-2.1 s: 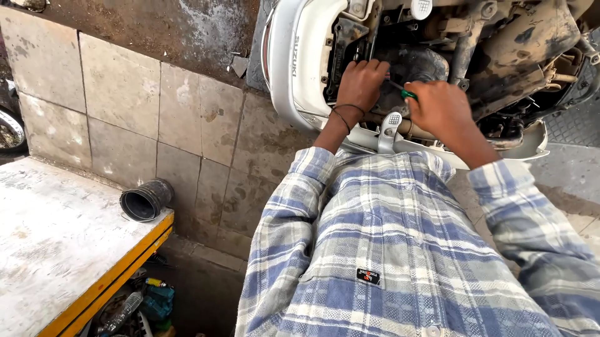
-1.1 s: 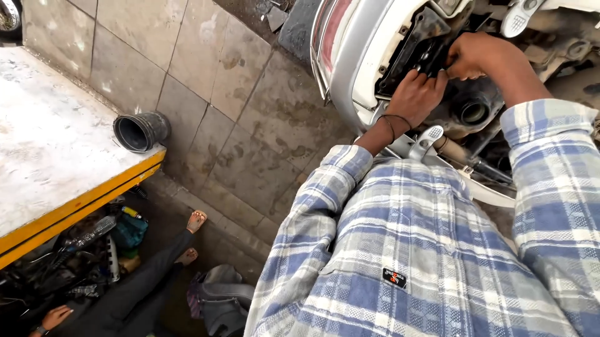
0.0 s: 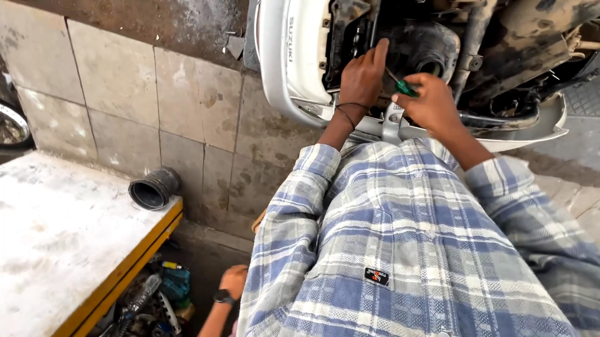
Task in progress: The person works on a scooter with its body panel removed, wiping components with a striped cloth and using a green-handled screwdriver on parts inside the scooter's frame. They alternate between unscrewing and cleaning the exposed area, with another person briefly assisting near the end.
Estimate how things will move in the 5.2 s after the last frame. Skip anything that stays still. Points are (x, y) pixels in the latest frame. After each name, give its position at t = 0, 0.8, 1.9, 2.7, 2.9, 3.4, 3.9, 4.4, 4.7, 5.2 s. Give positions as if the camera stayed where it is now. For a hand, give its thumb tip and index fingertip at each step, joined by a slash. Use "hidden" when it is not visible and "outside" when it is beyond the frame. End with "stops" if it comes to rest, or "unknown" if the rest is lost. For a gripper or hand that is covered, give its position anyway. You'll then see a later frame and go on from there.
green-handled screwdriver: (396, 81) (416, 110) hidden (424, 86) (421, 71) (406, 51) (414, 97) (416, 96) (421, 68) hidden
left hand: (376, 65)/(383, 40) (393, 64)/(393, 42) (417, 73)/(426, 55) (402, 68)/(408, 61) (400, 66)/(402, 63) (392, 70)/(398, 65) (395, 53)/(391, 44) (420, 58)/(405, 59) (408, 71)/(399, 69) (396, 68)/(396, 71)
right hand: (395, 98)/(407, 80) (425, 140)/(431, 123) (431, 72)/(425, 58) (431, 101)/(432, 93) (427, 77)/(432, 65) (412, 64)/(409, 50) (428, 126)/(423, 117) (414, 116)/(419, 105) (430, 82)/(424, 66) (414, 65)/(420, 66)

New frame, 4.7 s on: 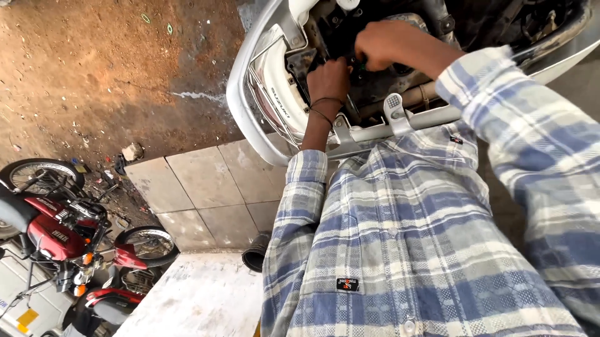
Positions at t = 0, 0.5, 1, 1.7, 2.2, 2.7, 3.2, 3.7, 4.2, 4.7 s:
green-handled screwdriver: (357, 64) hidden hidden (361, 68) (347, 69) (330, 70) (329, 79) (410, 61) (444, 73) (446, 76)
navy cloth with red stripes: hidden hidden hidden hidden hidden hidden hidden (278, 115) (294, 143) (312, 125)
left hand: (351, 71)/(343, 74) (342, 74)/(343, 76) (357, 82)/(356, 82) (343, 89)/(343, 90) (339, 85)/(339, 85) (343, 103)/(339, 99) (335, 94)/(334, 101) (264, 114)/(268, 117) (277, 180)/(285, 177) (242, 144)/(255, 140)
right hand: (371, 69)/(361, 59) (357, 61)/(364, 58) (368, 72)/(367, 66) (377, 73)/(368, 59) (329, 57)/(325, 58) (348, 70)/(338, 58) (337, 83)/(327, 75) (460, 68)/(448, 49) (492, 104)/(484, 85) (479, 114)/(474, 97)

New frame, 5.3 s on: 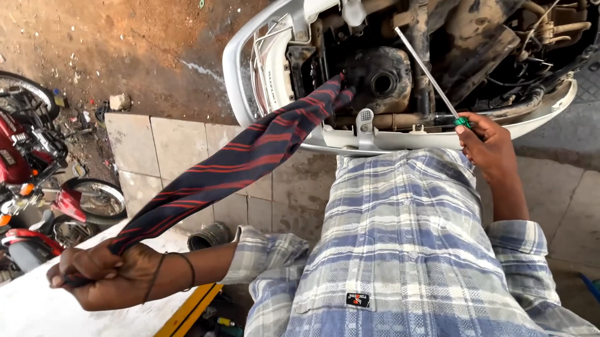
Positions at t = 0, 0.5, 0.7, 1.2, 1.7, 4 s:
green-handled screwdriver: (441, 93) (435, 99) (432, 98) (436, 104) (405, 87) hidden
navy cloth with red stripes: (242, 161) (267, 142) (295, 115) (302, 110) (304, 111) (393, 40)
left hand: (58, 279)/(58, 277) (121, 219)/(140, 211) (321, 135)/(305, 139) (294, 117)/(298, 118) (276, 107)/(280, 111) (327, 63)/(322, 59)
right hand: (457, 128)/(457, 117) (454, 131)/(454, 119) (452, 134)/(453, 122) (452, 138)/(453, 125) (417, 136)/(417, 123) outside

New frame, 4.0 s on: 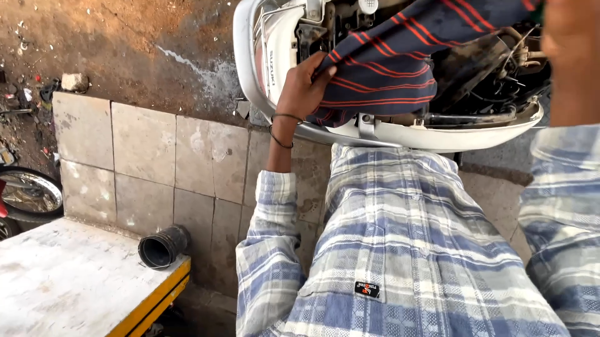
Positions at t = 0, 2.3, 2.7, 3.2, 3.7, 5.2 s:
green-handled screwdriver: hidden (516, 99) (416, 69) (395, 59) (374, 48) (332, 70)
navy cloth with red stripes: (394, 61) (389, 71) (375, 74) (375, 88) (384, 80) (385, 93)
left hand: (335, 72)/(330, 68) (327, 76)/(328, 75) (337, 89)/(336, 85) (355, 96)/(346, 93) (369, 89)/(363, 89) (369, 91)/(353, 87)
right hand: outside (520, 157)/(523, 144) (448, 85)/(444, 71) (353, 64)/(352, 55) (394, 49)/(385, 41) (345, 75)/(340, 66)

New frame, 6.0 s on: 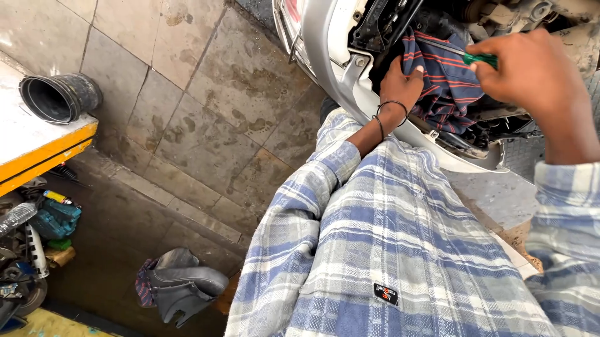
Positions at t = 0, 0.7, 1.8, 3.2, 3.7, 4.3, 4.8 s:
green-handled screwdriver: (461, 53) (512, 82) hidden (467, 84) (448, 66) (481, 73) (485, 68)
navy cloth with red stripes: (442, 80) (455, 72) (429, 74) (433, 79) (429, 73) (431, 73) (434, 71)
left hand: (417, 67)/(406, 58) (428, 62)/(417, 25) (372, 65)/(374, 52) (401, 72)/(401, 46) (399, 71)/(401, 44) (393, 70)/(394, 37) (404, 52)/(401, 30)
right hand: (475, 69)/(473, 50) (547, 115)/(547, 101) unknown

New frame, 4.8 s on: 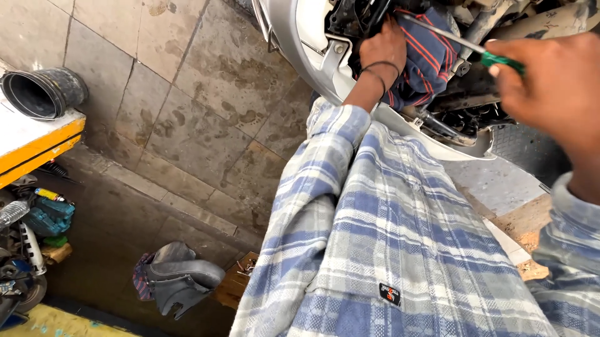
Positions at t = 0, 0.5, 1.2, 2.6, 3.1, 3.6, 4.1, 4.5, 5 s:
green-handled screwdriver: (474, 48) (493, 48) (510, 44) (516, 42) (508, 53) (495, 24) (498, 25) (444, 52) (487, 49)
navy cloth with red stripes: (424, 56) (423, 48) (429, 41) (428, 35) (427, 40) (432, 35) (409, 52) (385, 44) (406, 58)
left hand: (393, 38)/(389, 15) (383, 53)/(388, 26) (385, 53)/(390, 24) (394, 40)/(385, 9) (387, 48)/(387, 13) (398, 52)/(388, 6) (364, 62)/(367, 25) (395, 68)/(375, 47) (397, 72)/(395, 53)
right hand: (497, 67)/(490, 43) (528, 78)/(523, 57) (540, 77)/(540, 57) (548, 73)/(547, 56) (542, 85)/(542, 65) (451, 54)/(474, 59) (444, 49)/(460, 55) (396, 89)/(413, 95) (435, 66)/(450, 67)

